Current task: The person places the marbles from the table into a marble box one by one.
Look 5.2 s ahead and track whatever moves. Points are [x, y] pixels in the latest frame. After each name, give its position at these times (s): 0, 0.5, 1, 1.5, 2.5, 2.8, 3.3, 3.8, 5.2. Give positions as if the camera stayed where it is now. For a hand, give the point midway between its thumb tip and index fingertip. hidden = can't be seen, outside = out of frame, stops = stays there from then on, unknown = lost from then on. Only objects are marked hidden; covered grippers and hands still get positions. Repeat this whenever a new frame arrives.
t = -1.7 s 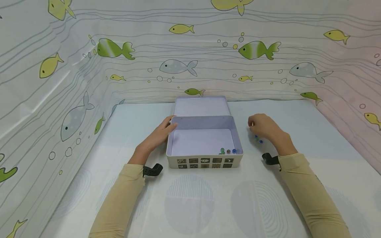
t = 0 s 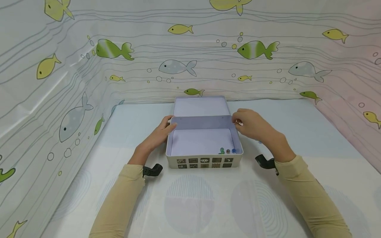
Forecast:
brown marble: [237, 122] [230, 126] [223, 132] [217, 136] [214, 142] [214, 144] [213, 148] stops
right hand: [232, 125] [225, 129] [218, 134] [212, 140] [209, 145] [208, 145] [208, 143] [217, 135] [246, 126]

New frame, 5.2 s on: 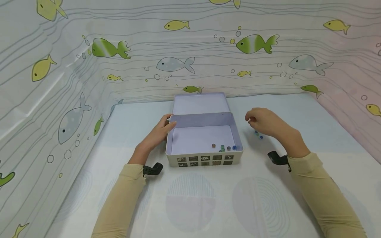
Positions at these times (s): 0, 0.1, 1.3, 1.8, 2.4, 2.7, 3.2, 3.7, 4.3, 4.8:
blue marble: hidden hidden [257, 128] [257, 127] [257, 126] [257, 126] [253, 123] [246, 121] [238, 124] [230, 126]
right hand: [246, 122] [247, 122] [254, 128] [253, 129] [254, 129] [253, 128] [250, 125] [242, 124] [234, 126] [227, 130]

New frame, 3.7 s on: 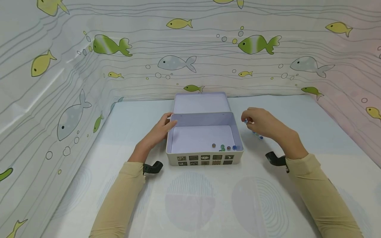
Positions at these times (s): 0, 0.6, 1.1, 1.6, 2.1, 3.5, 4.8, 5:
blue marble: [246, 122] [239, 124] [231, 126] [223, 134] [216, 136] [213, 138] [219, 143] [219, 143]
right hand: [243, 124] [235, 126] [227, 130] [218, 138] [211, 140] [208, 139] [220, 127] [222, 125]

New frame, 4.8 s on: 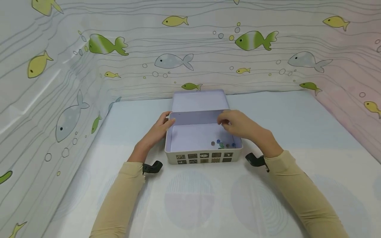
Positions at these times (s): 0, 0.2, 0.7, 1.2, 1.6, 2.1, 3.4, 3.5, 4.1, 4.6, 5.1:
blue marble: [252, 129] [252, 129] [252, 129] [252, 129] [251, 128] [249, 127] [249, 124] [248, 123] [243, 125] [242, 124] [240, 118]
right hand: [218, 125] [221, 122] [234, 115] [240, 121] [244, 126] [244, 129] [246, 123] [245, 124] [241, 126] [241, 125] [238, 118]

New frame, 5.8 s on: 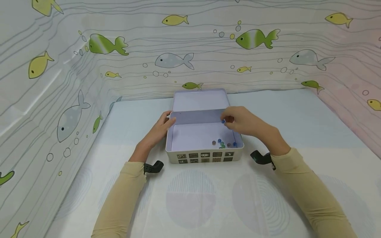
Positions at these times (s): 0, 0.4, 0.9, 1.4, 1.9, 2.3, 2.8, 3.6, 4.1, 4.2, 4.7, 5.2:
blue marble: [224, 121] [213, 131] [214, 136] [215, 136] [220, 132] [223, 129] [228, 125] stops
blue-green marble: [258, 134] [258, 134] [258, 134] [258, 134] [258, 134] [258, 134] [258, 134] [258, 134] [256, 132] [256, 132] [254, 130] [251, 125]
right hand: [221, 123] [209, 133] [210, 140] [211, 139] [212, 132] [220, 124] [230, 118] [251, 131] [254, 133] [255, 133] [252, 131] [247, 126]

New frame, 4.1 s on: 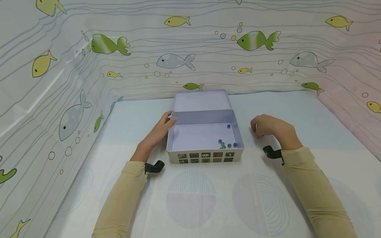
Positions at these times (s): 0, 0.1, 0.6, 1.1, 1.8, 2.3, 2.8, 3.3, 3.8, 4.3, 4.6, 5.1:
blue-green marble: [257, 133] [257, 133] [254, 131] [252, 126] [244, 123] [236, 121] [226, 125] [220, 132] [215, 137] [215, 138] [205, 146] hidden
right hand: [255, 134] [255, 133] [252, 132] [248, 126] [241, 124] [233, 122] [222, 127] [217, 134] [212, 139] [214, 140] [214, 139] [216, 133]

